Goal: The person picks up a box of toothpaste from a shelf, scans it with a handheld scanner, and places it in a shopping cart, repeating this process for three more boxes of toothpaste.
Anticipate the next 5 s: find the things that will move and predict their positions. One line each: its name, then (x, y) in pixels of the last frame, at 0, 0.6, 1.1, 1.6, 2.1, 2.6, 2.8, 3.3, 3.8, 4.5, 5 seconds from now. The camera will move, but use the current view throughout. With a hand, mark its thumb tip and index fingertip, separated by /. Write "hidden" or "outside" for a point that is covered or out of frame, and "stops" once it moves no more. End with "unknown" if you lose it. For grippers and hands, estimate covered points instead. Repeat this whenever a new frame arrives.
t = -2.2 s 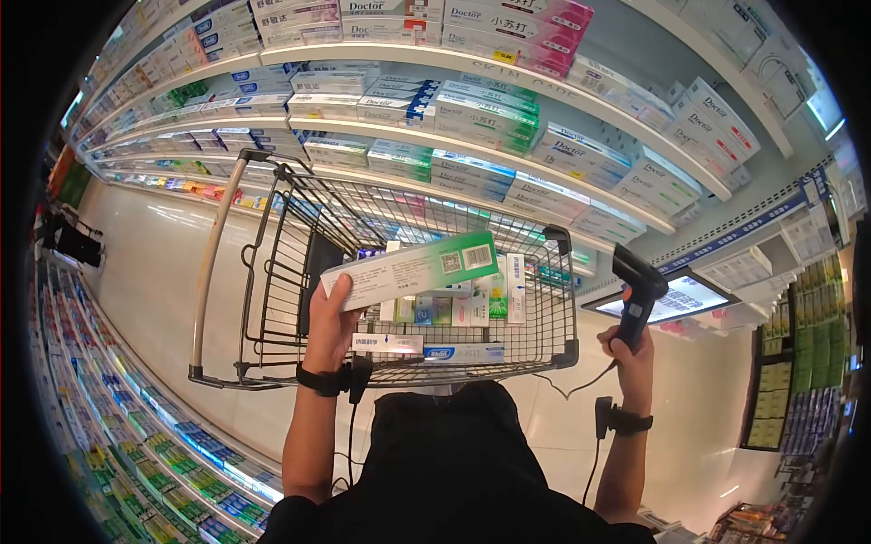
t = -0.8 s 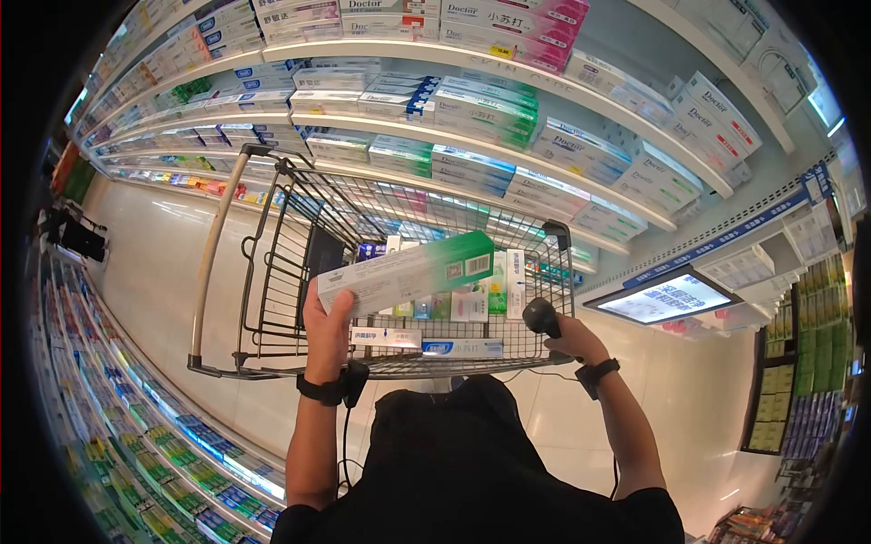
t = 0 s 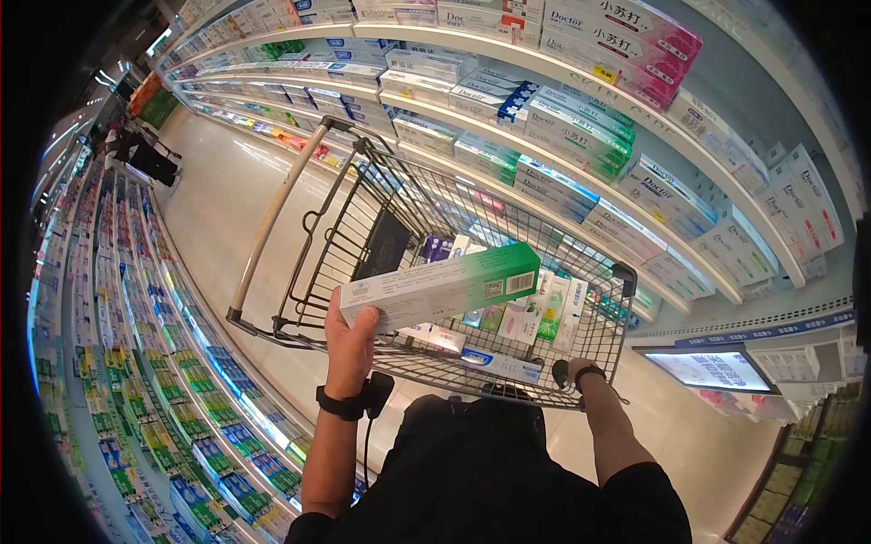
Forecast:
green and white toothpaste box: (441, 287) (484, 326) (479, 352) (475, 369) (467, 347) (486, 321) (485, 319) (483, 312) (490, 316) stops
left hand: (370, 308)/(366, 289) (416, 346)/(409, 294) (397, 358)/(399, 278) (428, 346)/(433, 318) (443, 340)/(432, 310) (434, 344)/(434, 318) (436, 346)/(436, 323) (435, 346)/(437, 327) stops
right hand: (566, 383)/(574, 375) (602, 327)/(566, 313) (548, 406)/(572, 347) (518, 411)/(525, 370) (493, 375)/(495, 344) (501, 333)/(500, 317) (501, 330)/(500, 315) (491, 324)/(487, 310) (467, 350)/(473, 329) (462, 347)/(467, 327) (490, 306)/(487, 285)

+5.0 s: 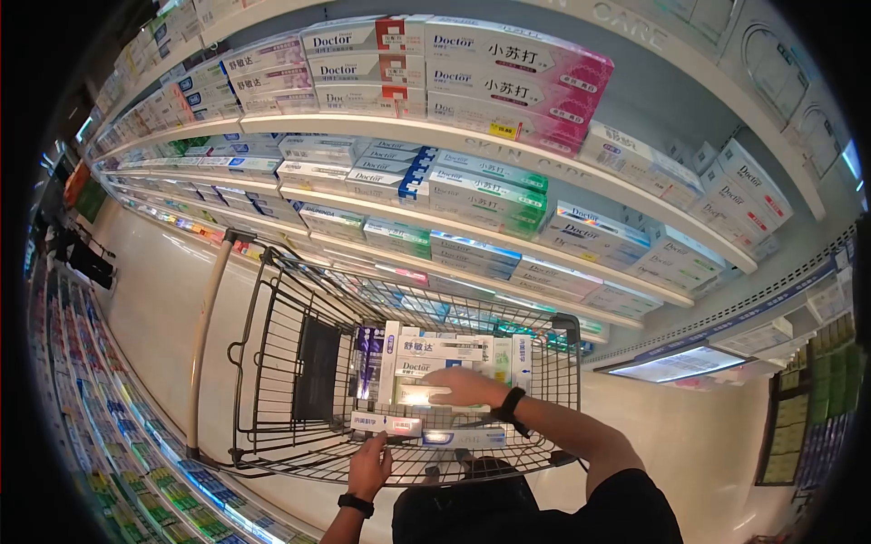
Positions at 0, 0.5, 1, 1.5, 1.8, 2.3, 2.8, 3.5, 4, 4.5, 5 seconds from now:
green and white toothpaste box: (487, 193) (487, 193) (479, 192) (470, 210) (448, 327) (452, 430) (442, 430) (435, 448) (431, 441) (443, 413) (386, 391)
left hand: (387, 450)/(384, 435) (390, 454)/(383, 434) (391, 453)/(383, 435) (391, 455)/(384, 436) (368, 409)/(356, 383) (381, 431)/(386, 405) (372, 436)/(377, 408) (349, 433)/(359, 405) (362, 443)/(371, 416) (378, 414)/(386, 400) (330, 410)/(332, 399)
right hand: (433, 402)/(425, 380) (514, 214)/(518, 188) (511, 215)/(518, 192) (503, 236)/(510, 214) (502, 351)/(500, 319) (510, 432)/(505, 396) (552, 415)/(516, 423) (524, 452)/(517, 416) (511, 460)/(511, 417) (537, 405)/(535, 374) (526, 428)/(536, 421)

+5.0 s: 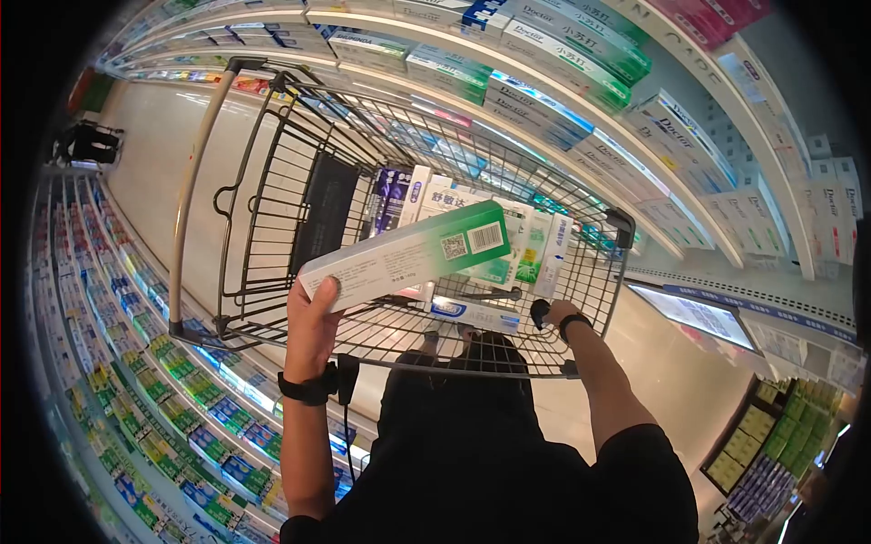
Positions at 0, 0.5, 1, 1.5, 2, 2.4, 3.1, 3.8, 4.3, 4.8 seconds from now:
green and white toothpaste box: (406, 256) (396, 248) (412, 304) (403, 370) (420, 332) (410, 327) (449, 305) (470, 346) (469, 277) (462, 266)
black handheld barcode scanner: (543, 314) (558, 305) (631, 410) (548, 422) (596, 378) (554, 331) (548, 317) stops
left hand: (329, 278)/(334, 261) (316, 273)/(324, 250) (319, 312)/(328, 275) (322, 366)/(324, 326) (337, 339)/(339, 301) (332, 354)/(317, 313) (371, 353)/(352, 304) (398, 355)/(407, 288) (424, 245)/(421, 236) (435, 255)/(425, 251)
right hand: (543, 321)/(554, 317) (567, 327)/(570, 317) (584, 441)/(605, 404) (509, 459)/(519, 443) (576, 419)/(590, 395) (556, 350)/(563, 336) (572, 297)/(559, 284) (532, 386)/(527, 336) (508, 314)/(521, 278) (502, 293)/(510, 265)

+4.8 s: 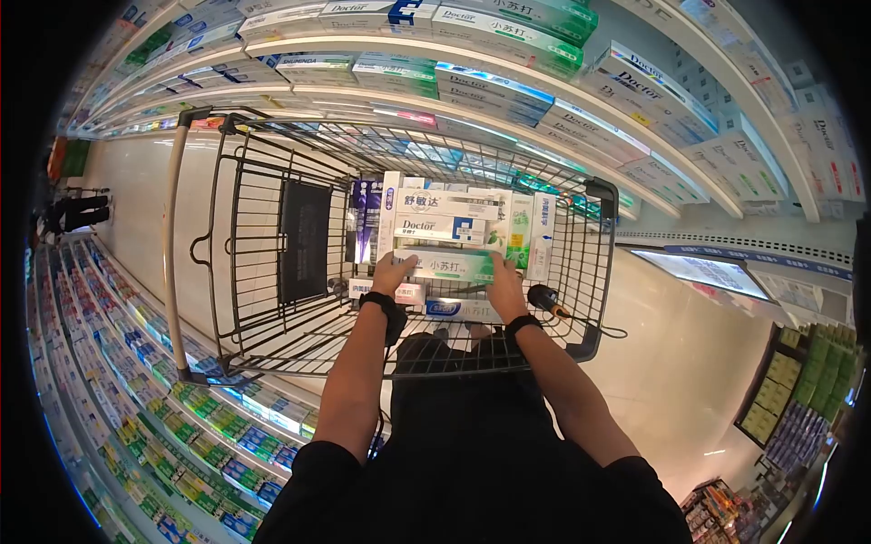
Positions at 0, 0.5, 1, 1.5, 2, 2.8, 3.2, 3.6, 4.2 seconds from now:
metal wire shopping cart: (397, 245) (397, 245) (397, 245) (397, 245) (397, 245) (397, 245) (399, 255) (384, 251) (420, 265)
left hand: (417, 259)/(408, 255) (414, 255)/(408, 254) (411, 247)/(402, 244) (409, 252)/(400, 244) (378, 241)/(359, 205) (379, 393)/(376, 363) (376, 373)/(377, 362) (372, 376)/(375, 361) (402, 400)/(406, 377)
right hand: (491, 286)/(493, 256) (480, 275)/(491, 263) (476, 264)/(488, 251) (479, 264)/(495, 253) (542, 306)/(547, 285) (547, 337)/(548, 334) (550, 341)/(552, 341) (551, 346)/(551, 344) (556, 321)/(560, 304)

